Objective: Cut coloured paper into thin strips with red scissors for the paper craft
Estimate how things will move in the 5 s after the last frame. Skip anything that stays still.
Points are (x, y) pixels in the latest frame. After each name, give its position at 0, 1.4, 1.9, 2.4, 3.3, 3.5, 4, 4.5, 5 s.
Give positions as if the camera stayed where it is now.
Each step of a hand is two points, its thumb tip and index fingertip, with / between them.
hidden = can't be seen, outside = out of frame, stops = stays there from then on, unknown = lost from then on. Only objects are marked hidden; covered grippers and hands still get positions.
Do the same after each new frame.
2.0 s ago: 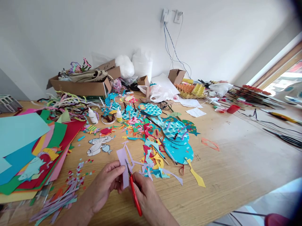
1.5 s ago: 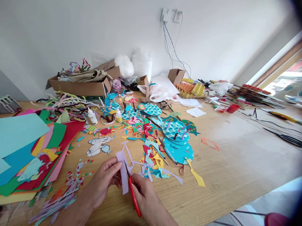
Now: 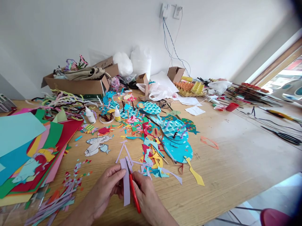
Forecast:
red-handled scissors: (132, 185) (131, 192) (130, 188) stops
lilac paper piece: (126, 181) (109, 148) (113, 148) (114, 149) (117, 152) (118, 152) (120, 157) (119, 158) (122, 162)
left hand: (129, 170)/(129, 178) (118, 160)/(118, 163) (122, 161)/(123, 161) (123, 161)/(125, 161) (124, 162)/(125, 166) (125, 163)/(125, 167) (126, 167)/(127, 173) (123, 162)/(123, 169) (125, 163)/(127, 169)
right hand: (128, 178)/(129, 191) (128, 185)/(131, 194) (127, 180)/(130, 192) (127, 179)/(130, 191) (127, 181)/(131, 194) stops

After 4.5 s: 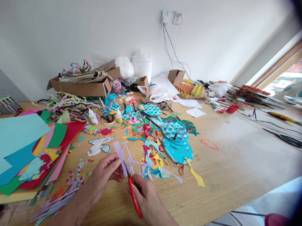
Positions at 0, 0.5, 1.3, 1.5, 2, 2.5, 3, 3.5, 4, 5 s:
red-handled scissors: (132, 188) (132, 187) (133, 188) (132, 187) (133, 187) (133, 188) (132, 188) (132, 187) (133, 185) (139, 171)
lilac paper piece: (121, 158) (123, 161) (125, 166) (124, 166) (126, 170) (127, 174) (126, 178) (128, 179) (128, 179) (126, 160)
left hand: (125, 161)/(125, 168) (127, 163)/(128, 168) (127, 166)/(128, 175) (125, 161)/(124, 168) (127, 164)/(128, 169) (128, 167)/(129, 174) (126, 164)/(127, 170) (128, 166)/(129, 173) (130, 166)/(131, 173) (122, 156)/(123, 162)
right hand: (129, 182)/(133, 195) (130, 181)/(133, 193) (130, 182)/(131, 193) (129, 182)/(134, 193) (130, 181)/(134, 192) (130, 181)/(130, 193) (130, 181)/(132, 195) (130, 181)/(132, 193) (130, 179)/(131, 191) (127, 178)/(133, 173)

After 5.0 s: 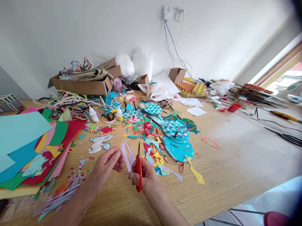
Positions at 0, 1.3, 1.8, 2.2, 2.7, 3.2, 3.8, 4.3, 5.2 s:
red-handled scissors: (139, 168) (132, 173) (137, 161) (132, 161) (134, 160) (130, 165) (132, 159) (131, 179) (129, 179)
lilac paper piece: (126, 157) (130, 165) (122, 150) (125, 157) (122, 148) (116, 155) (116, 152) (109, 143) (111, 144)
left hand: (122, 153)/(123, 159) (127, 175)/(127, 178) (126, 160)/(123, 164) (126, 166)/(122, 170) (124, 162)/(123, 165) (120, 151)/(120, 153) (125, 165)/(124, 167) (117, 155)/(118, 158) (120, 156)/(121, 159)
right hand: (128, 175)/(133, 169) (125, 181)/(125, 177) (124, 168)/(131, 162) (119, 169)/(128, 162) (120, 167)/(128, 161) (118, 175)/(125, 166) (125, 167)/(128, 162) (128, 173)/(132, 180) (127, 175)/(130, 183)

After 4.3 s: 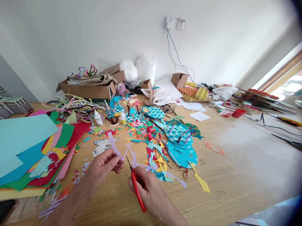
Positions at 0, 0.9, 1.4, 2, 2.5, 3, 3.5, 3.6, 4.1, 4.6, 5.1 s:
lilac paper piece: (115, 146) (116, 148) (115, 147) (117, 150) (117, 150) (116, 150) (115, 151) (115, 151) (114, 153) stops
left hand: (123, 158)/(123, 161) (125, 160)/(126, 162) (122, 156)/(124, 161) (126, 161)/(127, 164) (125, 161)/(126, 165) (124, 162)/(125, 165) (125, 164)/(125, 167) (125, 164)/(125, 167) (123, 162)/(123, 166) stops

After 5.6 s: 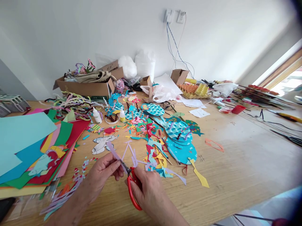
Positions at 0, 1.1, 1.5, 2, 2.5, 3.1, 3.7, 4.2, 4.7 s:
red-handled scissors: (132, 182) (132, 182) (131, 182) (131, 182) (131, 182) (128, 183) (124, 185) (123, 185) (122, 184)
lilac paper piece: (115, 154) (117, 159) (118, 162) (118, 163) (119, 165) (118, 170) (115, 181) (114, 186) (114, 188)
left hand: (124, 162)/(124, 167) (122, 163)/(123, 169) (124, 166)/(124, 173) (120, 162)/(120, 170) (121, 164)/(122, 173) (119, 165)/(120, 175) (117, 169)/(116, 179) (117, 172)/(115, 182) (118, 174)/(117, 183)
right hand: (134, 180)/(135, 186) (131, 181)/(134, 187) (131, 180)/(132, 186) (130, 179)/(133, 185) (131, 181)/(133, 188) (128, 182)/(131, 188) (124, 184)/(127, 189) (122, 183)/(125, 189) (121, 182)/(124, 190)

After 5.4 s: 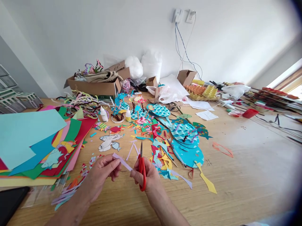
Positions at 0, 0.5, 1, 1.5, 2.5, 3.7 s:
red-handled scissors: (142, 168) (149, 160) (147, 144) (146, 145) (142, 157) (140, 158)
lilac paper piece: (123, 162) (122, 171) (130, 165) (122, 150) (123, 143) (120, 141)
left hand: (122, 160)/(122, 167) (121, 168)/(129, 163) (120, 164)/(126, 161) (124, 155)/(122, 163) (129, 154)/(126, 157) (128, 156)/(128, 161)
right hand: (130, 172)/(135, 169) (140, 158)/(143, 159) (134, 151)/(141, 144) (133, 148)/(139, 146) (130, 161)/(135, 156) (130, 159)/(135, 160)

